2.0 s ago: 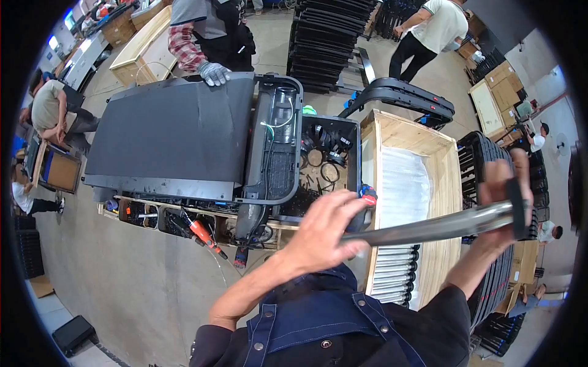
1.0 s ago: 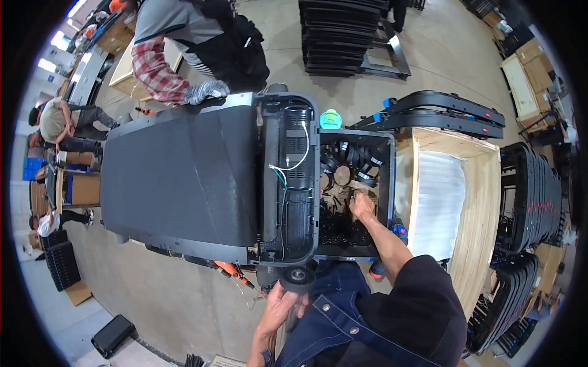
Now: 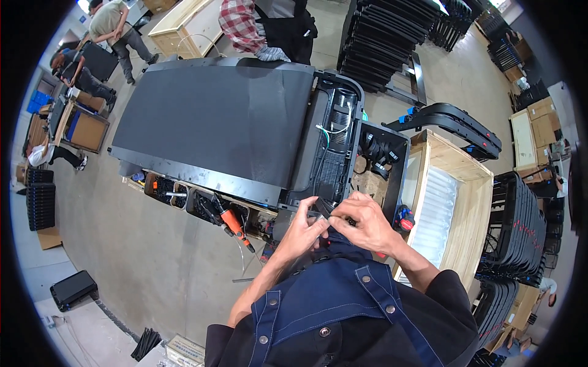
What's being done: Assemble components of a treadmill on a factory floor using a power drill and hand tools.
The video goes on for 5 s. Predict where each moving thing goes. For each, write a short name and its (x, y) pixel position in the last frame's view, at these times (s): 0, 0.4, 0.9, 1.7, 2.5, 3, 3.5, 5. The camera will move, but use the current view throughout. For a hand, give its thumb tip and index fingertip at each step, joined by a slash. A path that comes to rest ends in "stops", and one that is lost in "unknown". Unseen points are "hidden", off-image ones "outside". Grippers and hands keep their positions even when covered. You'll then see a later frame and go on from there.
steel roller with black pulley: (312, 229) (305, 239) (257, 183) (294, 56) hidden hidden hidden hidden
black rubber drive belt loop: (324, 207) (325, 208) (339, 148) (357, 60) (288, 65) (297, 67) (325, 78) (322, 73)
left hand: (328, 220)/(317, 201) (314, 211)/(320, 199) (340, 146)/(322, 137) (290, 79)/(286, 69) (276, 212)/(269, 209) (281, 208)/(277, 210) (293, 212)/(288, 212) (291, 194)/(285, 194)
right hand: (335, 221)/(337, 216) (328, 218)/(340, 203) (327, 155)/(333, 129) (348, 51)/(352, 65) (277, 56)/(283, 66) (297, 57)/(308, 70) (330, 77)/(335, 86) (330, 72)/(335, 80)

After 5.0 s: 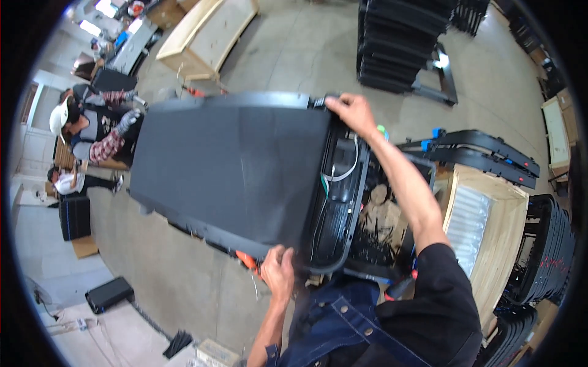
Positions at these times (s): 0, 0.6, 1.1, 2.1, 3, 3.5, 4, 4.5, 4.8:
blue and red cordless drill: (404, 281) (404, 281) (404, 281) (404, 281) (404, 281) (404, 281) (416, 273) (409, 294) (373, 299)
black bolt: hidden hidden hidden (349, 262) (303, 245) (305, 250) hidden hidden hidden
left hand: (289, 251)/(283, 250) (290, 244)/(287, 226) (286, 245)/(286, 235) (286, 248)/(301, 246) (279, 248)/(290, 245) stops
right hand: (328, 102)/(338, 108) (374, 195)/(372, 202) (352, 234)/(357, 228) (353, 264)/(350, 257) (307, 259)/(308, 256) (308, 263)/(308, 257) (403, 283)/(416, 282) (395, 295)/(406, 291) (359, 308)/(368, 296)

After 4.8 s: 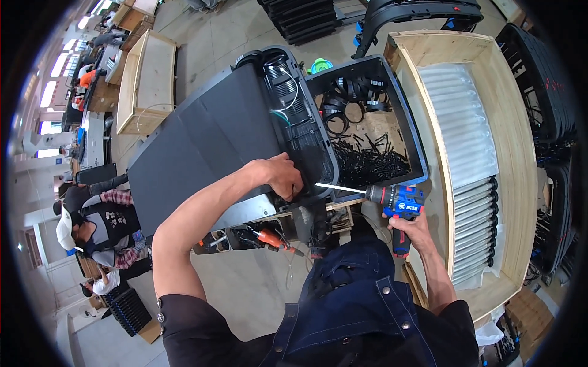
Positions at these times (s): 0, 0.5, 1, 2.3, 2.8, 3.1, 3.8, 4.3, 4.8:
blue and red cordless drill: (400, 202) (397, 194) (397, 187) (384, 172) (379, 171) (377, 171) (376, 172) (419, 173) (427, 146)
left hand: (288, 200)/(289, 196) (288, 200)/(289, 196) (288, 199)/(290, 195) (276, 181)/(278, 162) (278, 192)/(277, 186) (278, 194)/(279, 188) (279, 195)/(278, 188) (277, 194)/(272, 187) (275, 194)/(268, 185)
right hand: (392, 219)/(394, 203) (389, 214)/(387, 202) (389, 209)/(389, 200) (383, 194)/(384, 184) (385, 192)/(384, 180) (387, 192)/(387, 181) (386, 191)/(384, 178) (414, 182)/(418, 168) (424, 152)/(430, 142)

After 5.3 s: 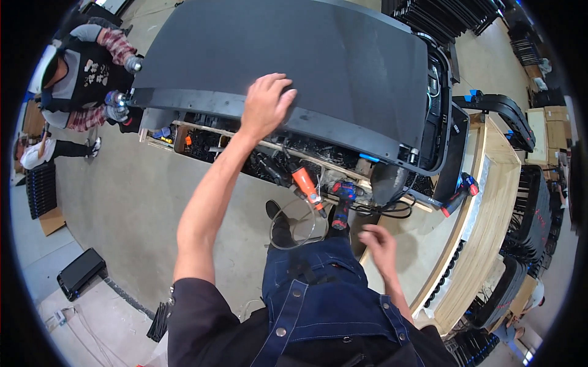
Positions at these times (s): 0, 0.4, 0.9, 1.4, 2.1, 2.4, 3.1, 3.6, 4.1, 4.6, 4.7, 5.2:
orange pneumatic screwdriver: (305, 184) (306, 182) (324, 207) (384, 244) (374, 192) hidden hidden hidden hidden (391, 203) stops
black pneumatic screwdriver: (273, 171) (273, 171) (273, 171) (273, 171) (273, 171) (273, 171) (270, 169) (270, 168) (369, 244) (435, 256) (433, 257) (431, 235)
left hand: (292, 92)/(288, 82) (294, 97)/(290, 88) (290, 95)/(288, 86) (285, 92)/(284, 83) (276, 96)/(275, 86) (278, 98)/(278, 89) (287, 98)/(287, 88) (286, 98)/(285, 88) (286, 93)/(286, 84) (282, 91)/(280, 83) stops
right hand: (368, 233)/(368, 225) (310, 197)/(322, 193) (330, 229)/(342, 225) (382, 257)/(389, 257) (382, 195)/(384, 195) (381, 205)/(383, 204) (282, 189)/(291, 175) (274, 192)/(279, 189) (371, 269)/(380, 263) (429, 278)/(431, 281) (431, 280)/(432, 281) (428, 245)/(432, 250)

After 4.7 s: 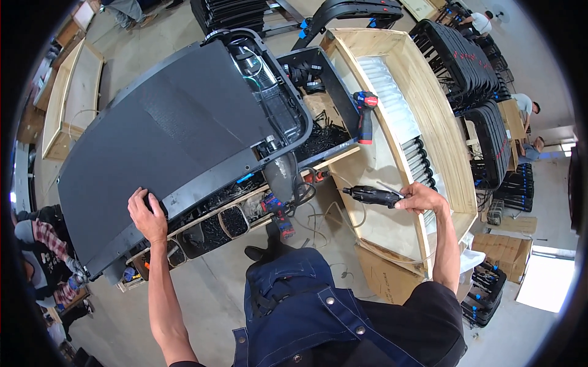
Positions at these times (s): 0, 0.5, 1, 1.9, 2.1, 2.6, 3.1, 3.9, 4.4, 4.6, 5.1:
black pneumatic screwdriver: (372, 195) (367, 170) (341, 162) (340, 162) (344, 167) (361, 217) (341, 190) (345, 162) stops
right hand: (397, 208)/(403, 206) (377, 177)/(385, 177) (350, 168)/(354, 168) (346, 163)/(349, 168) (356, 171)/(361, 177) (388, 232)/(385, 227) (342, 193)/(342, 197) (350, 160)/(350, 156) (335, 222)/(338, 214) (342, 222)/(343, 214) (328, 228)/(332, 220)

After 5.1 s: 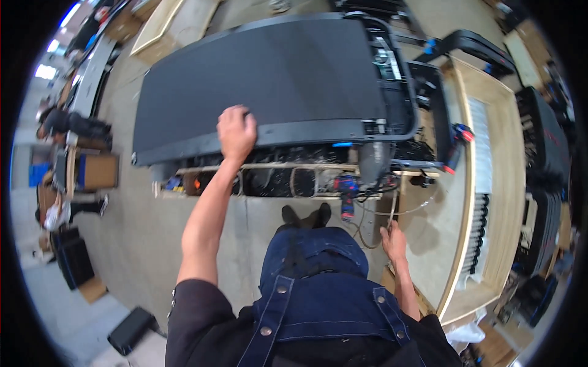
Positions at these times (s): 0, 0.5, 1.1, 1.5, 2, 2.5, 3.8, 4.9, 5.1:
gray work glove: hidden (239, 181) (245, 180) (241, 189) (224, 213) (168, 196) (170, 187) stops
left hand: (248, 116)/(245, 111) (248, 122)/(242, 111) (184, 145)/(179, 134) (180, 146)/(175, 137) (237, 210)/(243, 206) (162, 194)/(169, 194) (212, 221)/(216, 220) (243, 245)/(240, 246) (238, 227)/(241, 229)
right hand: (382, 230)/(388, 226) (300, 215)/(306, 212) (268, 176)/(273, 174) (278, 194)/(278, 191) (243, 211)/(241, 211) (232, 199)/(235, 199) (207, 220)/(214, 220) (348, 285)/(346, 286) (297, 256)/(300, 250)

